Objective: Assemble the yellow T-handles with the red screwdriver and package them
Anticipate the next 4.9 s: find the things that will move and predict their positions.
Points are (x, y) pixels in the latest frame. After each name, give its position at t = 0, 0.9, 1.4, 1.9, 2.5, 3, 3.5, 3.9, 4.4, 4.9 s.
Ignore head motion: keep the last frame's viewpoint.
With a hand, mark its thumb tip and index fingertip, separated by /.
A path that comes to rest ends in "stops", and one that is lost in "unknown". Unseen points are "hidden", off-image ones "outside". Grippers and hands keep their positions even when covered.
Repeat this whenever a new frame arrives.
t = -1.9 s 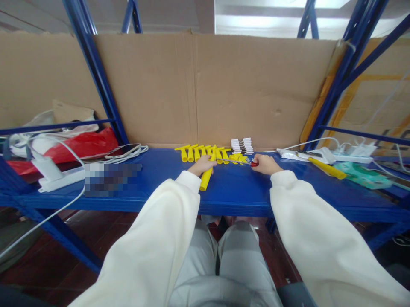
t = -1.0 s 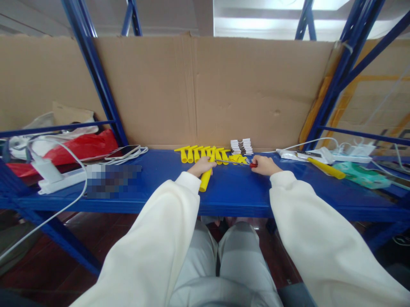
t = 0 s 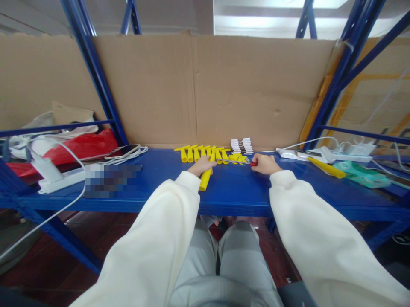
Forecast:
yellow T-handle: (208, 172) (207, 173) (207, 173) (207, 173) (207, 173) (210, 172) (223, 175) stops
red screwdriver: (252, 164) (252, 165) (252, 165) (252, 165) (253, 164) (246, 169) (240, 172) stops
left hand: (215, 166)/(216, 164) (214, 166)/(216, 164) (215, 166)/(216, 165) (215, 166)/(216, 164) (214, 165)/(215, 162) (219, 164)/(222, 162) (232, 169)/(236, 167) stops
right hand: (253, 166)/(253, 164) (254, 167)/(253, 165) (254, 168)/(253, 165) (253, 168)/(252, 166) (254, 167)/(252, 167) (248, 172)/(245, 171) (238, 164)/(236, 163) (240, 163)/(238, 164) (241, 164)/(238, 165) (248, 159)/(245, 160)

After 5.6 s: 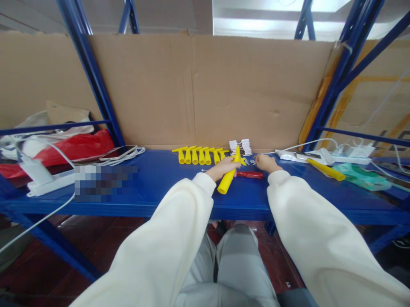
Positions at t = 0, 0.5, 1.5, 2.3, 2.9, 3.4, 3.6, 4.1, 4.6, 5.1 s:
yellow T-handle: (229, 175) (246, 168) (203, 168) (203, 174) stops
red screwdriver: (240, 174) (240, 174) (243, 173) (250, 163) stops
left hand: (239, 167)/(240, 166) (252, 159)/(253, 158) (211, 160)/(206, 148) (212, 165)/(207, 153) (212, 165)/(207, 151) (212, 165)/(207, 150) (212, 165)/(206, 150) (213, 164)/(207, 150) (213, 166)/(209, 152) (212, 166)/(210, 152)
right hand: (258, 161)/(255, 162) (258, 158)/(255, 159) (240, 175)/(244, 175) (251, 165)/(251, 163) (249, 163)/(249, 161) (248, 163)/(250, 161) (248, 163)/(250, 162) (248, 163)/(250, 161) (250, 164)/(251, 161) (252, 163)/(252, 160)

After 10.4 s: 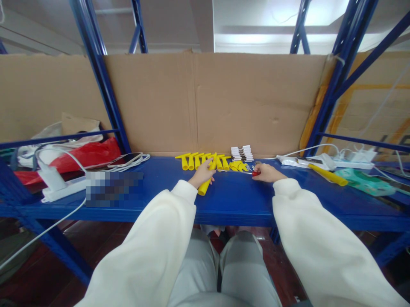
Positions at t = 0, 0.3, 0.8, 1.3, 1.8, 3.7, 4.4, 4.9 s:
yellow T-handle: (208, 178) (210, 177) (232, 178) (235, 177) (235, 177) (211, 163) (209, 166) (214, 168)
left hand: (215, 171)/(212, 156) (218, 170)/(216, 154) (242, 173)/(246, 158) (244, 173)/(247, 158) (245, 173)/(248, 158) (215, 164)/(224, 152) (213, 164)/(221, 151) (216, 167)/(227, 157)
right hand: (254, 178)/(255, 176) (248, 180)/(250, 178) (247, 166)/(246, 165) (250, 161)/(250, 163) (249, 162)/(252, 163) (254, 165)/(256, 166) (252, 161)/(252, 170) (250, 162)/(250, 168)

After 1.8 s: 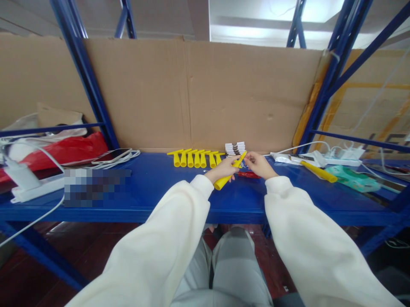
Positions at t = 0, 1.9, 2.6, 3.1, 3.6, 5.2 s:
yellow T-handle: (228, 174) (204, 160) (202, 163) (206, 165) (218, 168) (219, 170)
left hand: (238, 170)/(242, 155) (208, 161)/(218, 149) (206, 161)/(214, 148) (209, 164)/(220, 154) (215, 171)/(230, 166) (216, 171)/(231, 168)
right hand: (242, 159)/(245, 160) (248, 162)/(250, 163) (245, 158)/(245, 167) (244, 159)/(243, 165) (237, 160)/(239, 163) (255, 160)/(259, 162)

